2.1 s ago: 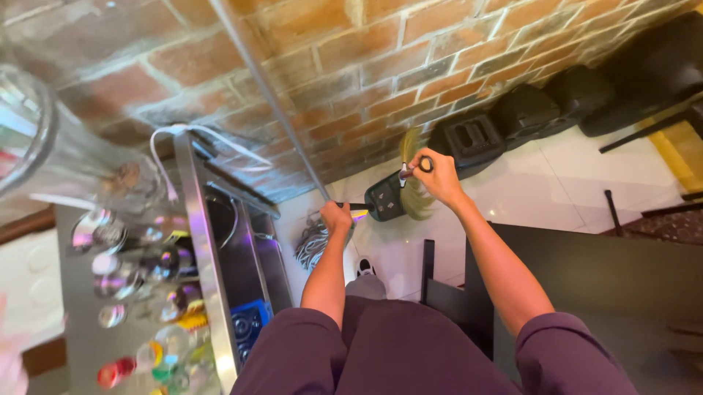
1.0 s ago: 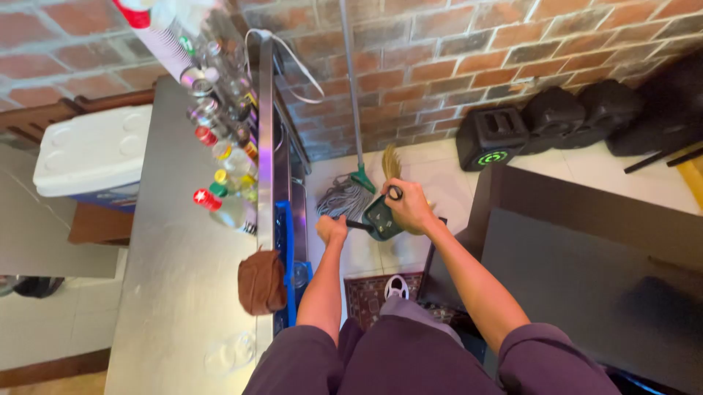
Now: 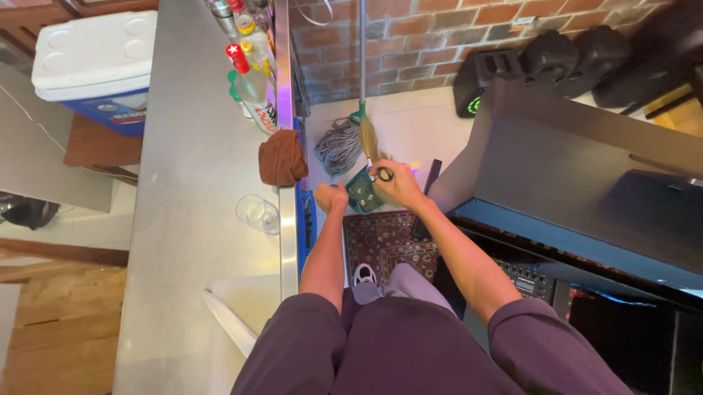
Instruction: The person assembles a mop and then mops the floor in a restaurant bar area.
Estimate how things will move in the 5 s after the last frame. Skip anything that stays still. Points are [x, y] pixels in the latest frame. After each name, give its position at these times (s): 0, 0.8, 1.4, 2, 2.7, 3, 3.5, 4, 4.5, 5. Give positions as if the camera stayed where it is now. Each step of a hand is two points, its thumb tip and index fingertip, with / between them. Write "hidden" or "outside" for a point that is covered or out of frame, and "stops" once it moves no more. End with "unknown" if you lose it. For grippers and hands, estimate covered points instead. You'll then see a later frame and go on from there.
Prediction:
straw broom with red handle: [372, 157] [402, 229] [421, 294] outside outside outside outside outside outside outside
green long-handled dustpan: [361, 192] [394, 268] [411, 331] outside outside outside outside outside outside outside
left hand: [341, 184]/[331, 189] [363, 235]/[359, 235] [370, 291]/[365, 290] [370, 359]/[364, 356] outside outside outside outside outside outside
right hand: [377, 179]/[373, 170] [406, 254]/[401, 246] [425, 318]/[419, 310] outside outside outside outside outside outside outside

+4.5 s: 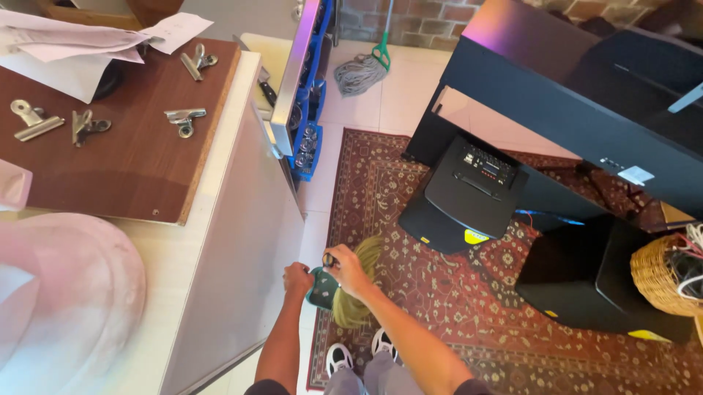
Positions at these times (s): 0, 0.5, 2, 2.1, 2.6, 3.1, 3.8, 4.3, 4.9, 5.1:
straw broom with red handle: [351, 298] [348, 263] [332, 293] [332, 293] [332, 293] hidden hidden hidden hidden hidden
green long-handled dustpan: [320, 287] [314, 279] [282, 318] [282, 318] [282, 318] hidden hidden hidden hidden hidden
left hand: [307, 273]/[308, 267] [306, 271]/[304, 265] [329, 264]/[323, 246] [339, 269]/[335, 250] [389, 246]/[386, 223] [435, 149]/[427, 129] outside outside outside outside
right hand: [323, 269]/[324, 253] [310, 266]/[307, 252] [344, 260]/[347, 236] [363, 267]/[369, 241] [432, 247]/[442, 219] [457, 147]/[460, 123] outside outside outside outside

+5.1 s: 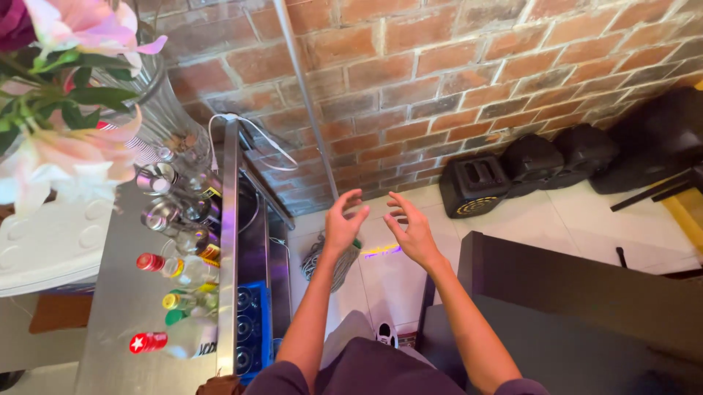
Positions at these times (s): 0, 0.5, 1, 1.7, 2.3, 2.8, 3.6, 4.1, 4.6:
gray string mop with long handle: [326, 162] [326, 162] [305, 125] [338, 129] [381, 148] [450, 172] [570, 193] [668, 179] [657, 235]
left hand: [368, 209]/[360, 192] [324, 121]/[309, 108] [307, 74]/[292, 65] [353, 137]/[347, 137] [385, 165]/[379, 167] [447, 192]/[438, 192] [568, 217]/[552, 214] [668, 203]/[661, 201] [646, 257]/[641, 254]
right hand: [386, 218]/[390, 193] [370, 152]/[374, 132] [337, 93]/[342, 74] [329, 93]/[332, 94] [389, 104]/[397, 121] [478, 128]/[478, 146] [622, 157]/[618, 175] outside [684, 217]/[683, 222]

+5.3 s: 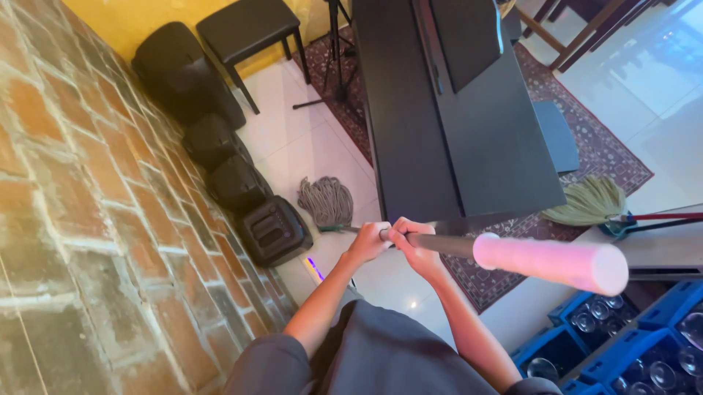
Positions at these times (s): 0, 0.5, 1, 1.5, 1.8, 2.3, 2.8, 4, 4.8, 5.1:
gray string mop with long handle: [379, 233] [375, 255] [367, 242] [339, 175] [322, 149] [331, 138] [340, 174] [333, 178] [321, 109] [288, 107]
left hand: [393, 239]/[388, 236] [398, 270]/[396, 264] [390, 263]/[392, 258] [361, 194]/[358, 195] [344, 170]/[343, 170] [347, 158]/[349, 157] [355, 201]/[357, 199] [349, 201]/[353, 191] [339, 131]/[342, 127] [306, 130]/[306, 126]
right hand: [389, 234]/[397, 243] [399, 285]/[399, 283] [393, 281]/[392, 276] [351, 204]/[352, 201] [332, 176]/[330, 170] [354, 153]/[345, 160] [355, 203]/[351, 205] [364, 206]/[364, 201] [354, 118]/[352, 131] [306, 124]/[306, 133]

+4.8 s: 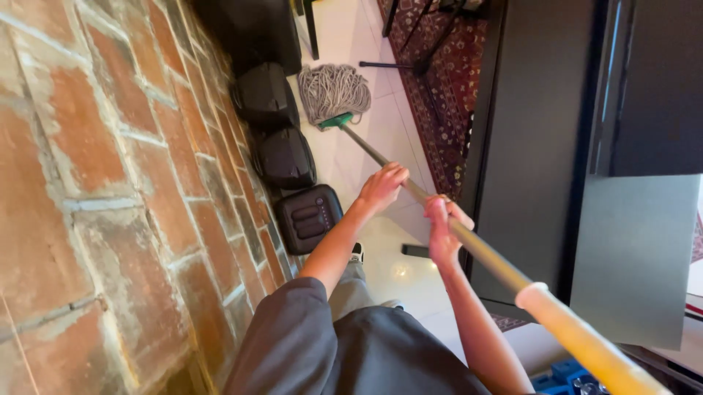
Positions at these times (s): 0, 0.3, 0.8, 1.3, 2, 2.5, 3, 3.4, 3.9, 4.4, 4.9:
gray string mop with long handle: [382, 161] [336, 151] [314, 169] [337, 219] [505, 335] [440, 258] [357, 194] [402, 230] [477, 294] [424, 198] [410, 147]
left hand: [397, 182]/[402, 179] [352, 174]/[352, 170] [335, 189]/[337, 184] [348, 223]/[351, 216] [523, 314]/[504, 316] [444, 262]/[442, 256] [380, 208]/[368, 208] [413, 241]/[402, 240] [491, 301]/[473, 301] [414, 225]/[420, 221] [418, 177]/[404, 180]
right hand: [439, 199]/[434, 217] [367, 194]/[365, 205] [333, 188]/[332, 194] [389, 295]/[397, 290] outside [570, 370]/[580, 392] [416, 285]/[425, 298] [508, 357]/[517, 374] outside [530, 314]/[532, 329] [497, 234]/[497, 251]

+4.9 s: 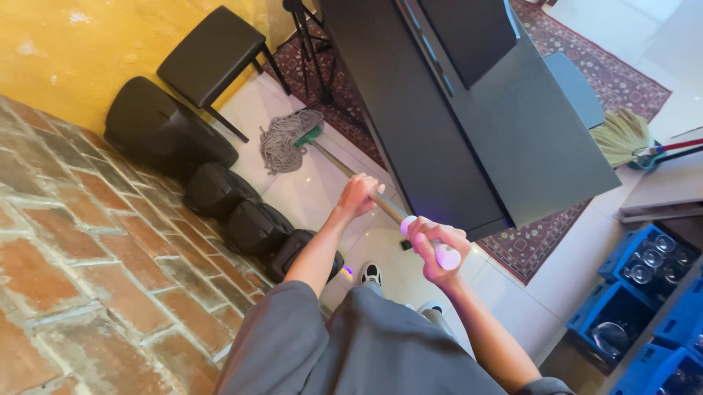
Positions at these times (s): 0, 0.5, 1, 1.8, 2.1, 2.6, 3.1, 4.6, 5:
gray string mop with long handle: [350, 173] [404, 270] outside [320, 264] [327, 273] [407, 370] outside [325, 324] outside
left hand: [381, 187]/[370, 194] [439, 274]/[425, 279] [497, 381]/[483, 386] [359, 249]/[349, 253] [369, 253]/[356, 258] [442, 312]/[430, 321] [476, 356]/[464, 363] [375, 255]/[361, 258] [415, 340]/[413, 337]
right hand: [419, 232]/[424, 246] outside outside [379, 364]/[389, 370] [403, 372]/[414, 380] outside outside outside outside

